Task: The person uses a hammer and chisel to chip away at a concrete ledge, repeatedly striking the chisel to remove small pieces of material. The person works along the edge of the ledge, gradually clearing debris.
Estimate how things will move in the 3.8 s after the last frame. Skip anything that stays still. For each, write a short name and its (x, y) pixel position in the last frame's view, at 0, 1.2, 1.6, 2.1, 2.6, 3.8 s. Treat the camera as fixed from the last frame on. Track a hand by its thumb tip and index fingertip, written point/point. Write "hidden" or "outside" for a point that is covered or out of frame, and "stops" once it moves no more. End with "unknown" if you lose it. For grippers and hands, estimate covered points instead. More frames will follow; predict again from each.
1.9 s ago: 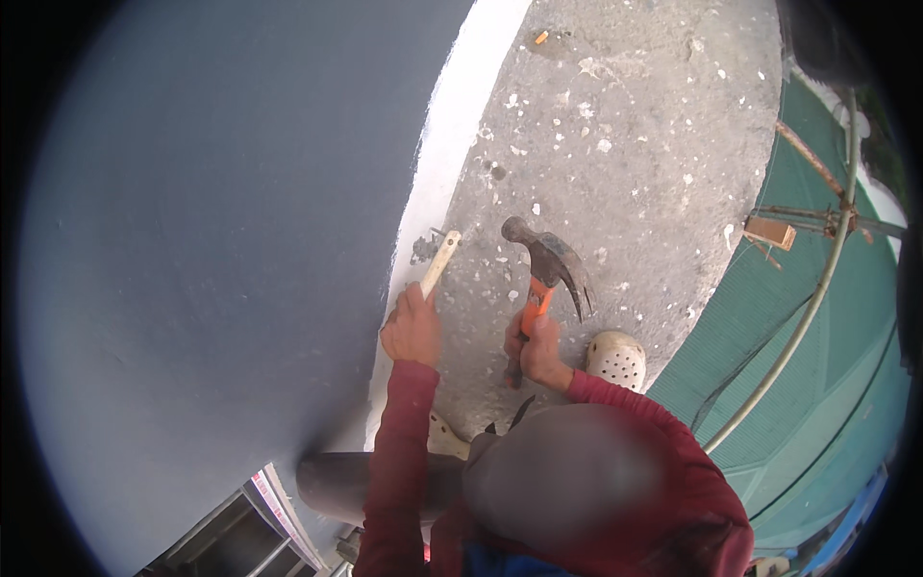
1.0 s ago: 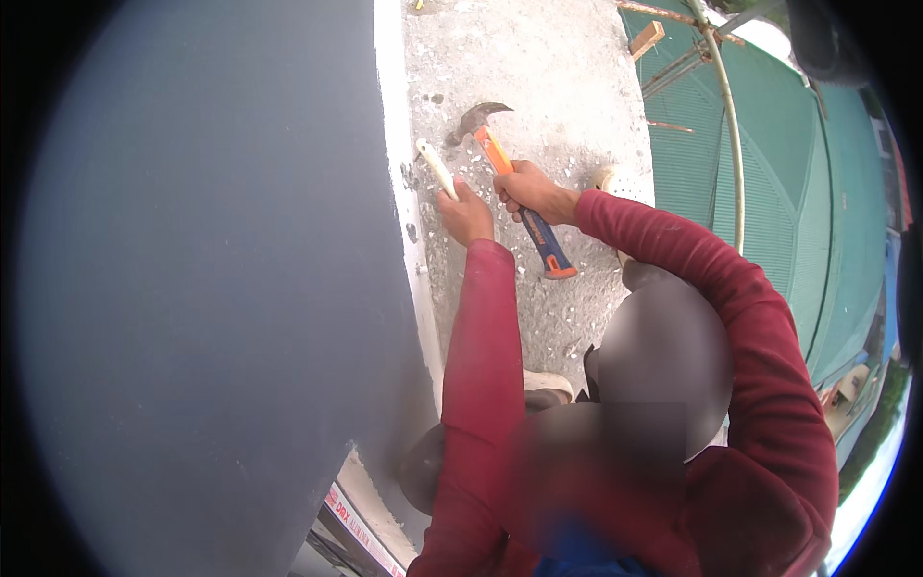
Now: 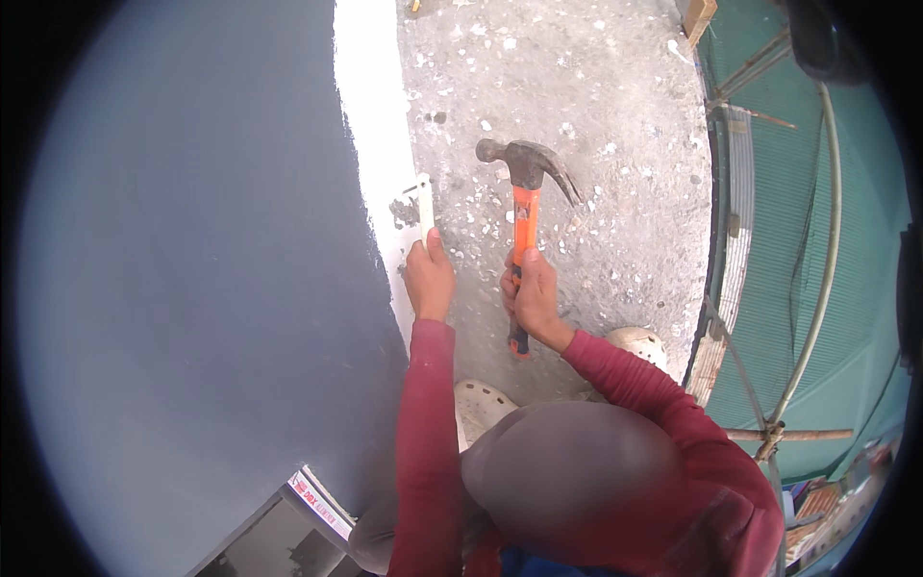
claw hammer with orange and blue handle: (525, 238) (512, 214) (494, 219) (481, 241) (496, 241) (486, 248)
chisel tool with cream handle and nail tip: (427, 211) (420, 210) (407, 211) (403, 207) (403, 207) (420, 213)
left hand: (433, 230)/(433, 253) (426, 230)/(434, 251) (417, 227)/(429, 243) (408, 223)/(423, 238) (408, 222)/(423, 239) (426, 229)/(442, 249)
right hand: (526, 252)/(504, 274) (518, 217)/(510, 259) (499, 223)/(496, 260) (488, 244)/(485, 273) (499, 244)/(492, 267) (494, 245)/(503, 281)

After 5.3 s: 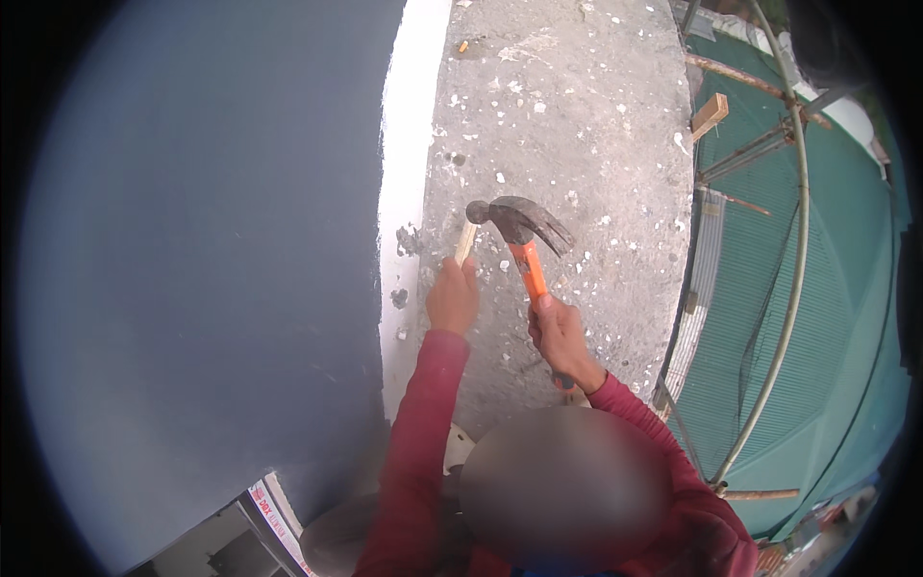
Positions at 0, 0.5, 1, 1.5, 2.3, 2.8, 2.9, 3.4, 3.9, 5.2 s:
claw hammer with orange and blue handle: (535, 283) (531, 280) (532, 269) (521, 294) (510, 278) (451, 294) (466, 282) (496, 287) stops
chisel tool with cream handle and nail tip: (464, 245) (467, 248) (471, 236) (430, 250) (428, 246) (403, 259) (403, 246) (409, 239) (406, 232) (415, 242)
left hand: (470, 268)/(454, 275) (469, 263)/(454, 268) (470, 262)/(456, 265) (442, 282)/(426, 272) (434, 277)/(426, 273) (414, 269)/(407, 262) (411, 266)/(406, 265) (421, 259)/(426, 266) (420, 251)/(422, 250) (422, 258)/(422, 271)
right hand: (544, 298)/(536, 327) (532, 282)/(546, 304) (541, 282)/(550, 306) (525, 297)/(527, 328) (517, 268)/(498, 306) (461, 292)/(450, 311) (472, 287)/(459, 304) (488, 300)/(490, 300) (490, 298)/(493, 296) (498, 289)/(494, 296)

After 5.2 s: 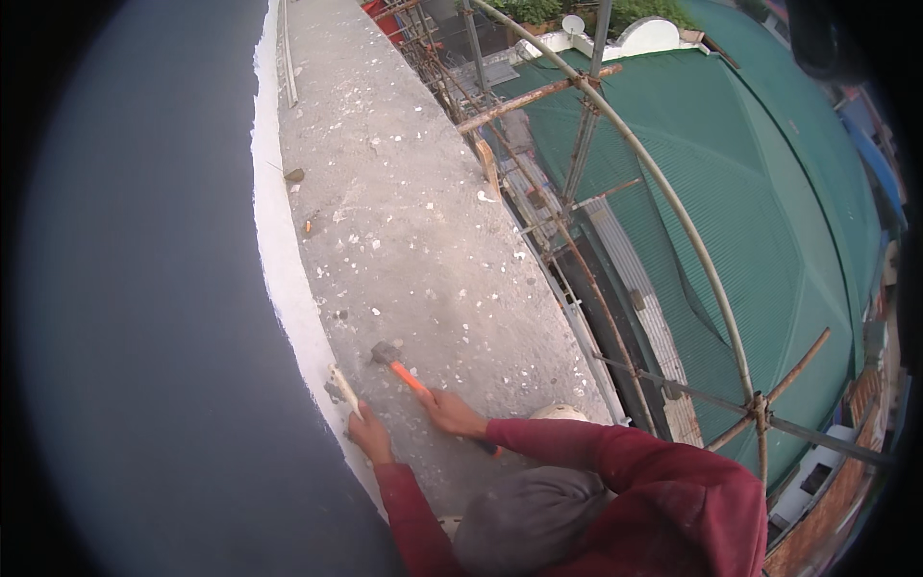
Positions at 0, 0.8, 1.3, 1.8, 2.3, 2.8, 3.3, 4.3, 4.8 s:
claw hammer with orange and blue handle: (425, 394) (424, 383) (425, 362) (403, 390) (414, 372) (399, 392) (410, 378) (416, 362) (415, 370)
right hand: (422, 392)/(427, 401) (425, 382)/(437, 407) (422, 369)/(421, 401) (414, 367)/(418, 401) (405, 373)/(418, 401) (405, 376)/(417, 410) (412, 363)/(421, 399) (422, 358)/(426, 397) (423, 366)/(427, 404)

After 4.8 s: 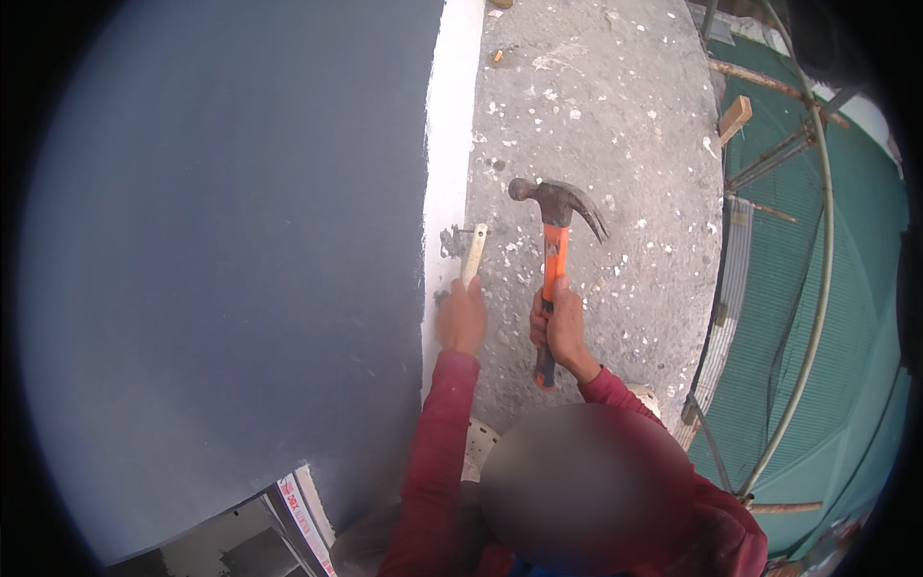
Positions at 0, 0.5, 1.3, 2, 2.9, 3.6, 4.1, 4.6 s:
claw hammer with orange and blue handle: (554, 273) (540, 279) (548, 276) (549, 267) (563, 285) (543, 295) (537, 285) (539, 276)
left hand: (476, 279)/(466, 294) (477, 269)/(473, 286) (475, 267)/(471, 287) (474, 265)/(471, 285) (487, 285)/(490, 306) (474, 275)/(470, 292) (477, 268)/(479, 286) (477, 266)/(479, 286)
right hand: (567, 275)/(542, 313) (549, 270)/(533, 308) (555, 261)/(540, 302) (558, 261)/(543, 300) (575, 274)/(557, 314) (544, 298)/(539, 330) (526, 290)/(526, 317) (531, 282)/(528, 308)

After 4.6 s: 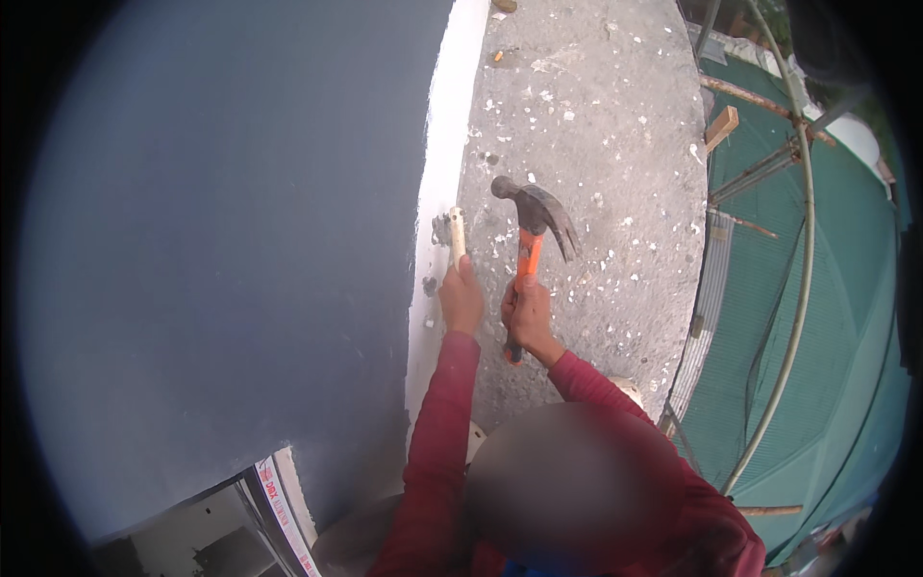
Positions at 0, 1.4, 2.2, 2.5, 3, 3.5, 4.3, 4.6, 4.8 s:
claw hammer with orange and blue handle: (528, 267) (522, 267) (516, 265) (500, 265) (517, 266) (534, 248) (550, 233) (521, 252) (518, 246)
left hand: (465, 256)/(465, 278) (463, 255)/(466, 276) (462, 252)/(467, 274) (465, 252)/(468, 271) (462, 247)/(474, 271) (464, 246)/(475, 268) (465, 244)/(477, 268) stops
right hand: (520, 271)/(515, 299) (517, 270)/(515, 298) (526, 254)/(518, 290) (511, 250)/(508, 294) (520, 245)/(519, 290) (539, 235)/(531, 278) (551, 226)/(539, 265) (522, 239)/(522, 283) (526, 238)/(524, 275)

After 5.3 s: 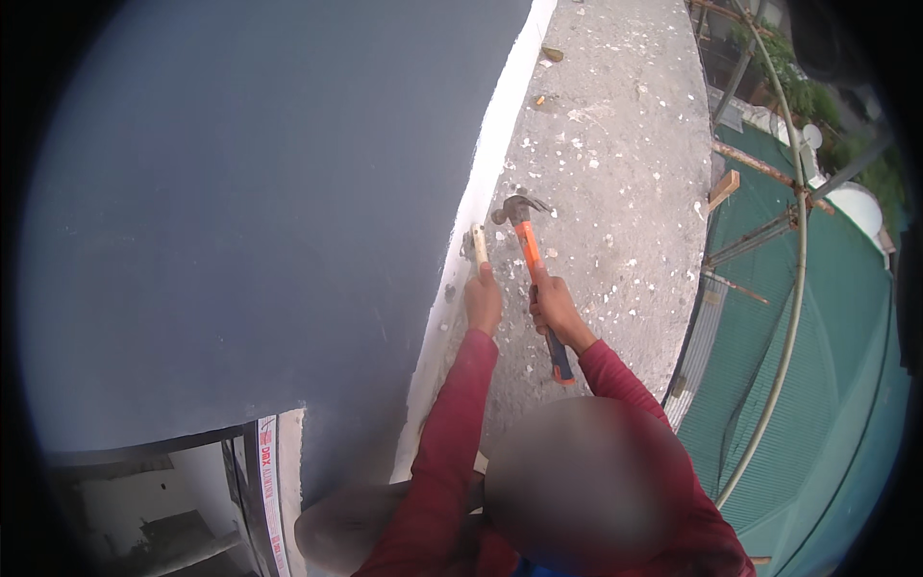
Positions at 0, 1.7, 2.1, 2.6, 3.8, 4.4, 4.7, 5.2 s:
claw hammer with orange and blue handle: (537, 276) (526, 287) (540, 275) (574, 317) (532, 287) (532, 284) (532, 276) (555, 262)
left hand: (485, 263)/(494, 290) (489, 268)/(499, 294) (488, 266)/(497, 292) (494, 283)/(488, 304) (473, 272)/(482, 301) (479, 267)/(487, 296) stops
right hand: (542, 263)/(536, 305) (545, 264)/(537, 304) (538, 268)/(539, 304) (575, 308)/(567, 343) (527, 294)/(517, 325) (536, 278)/(530, 316) (542, 268)/(538, 306) (554, 262)/(538, 302)

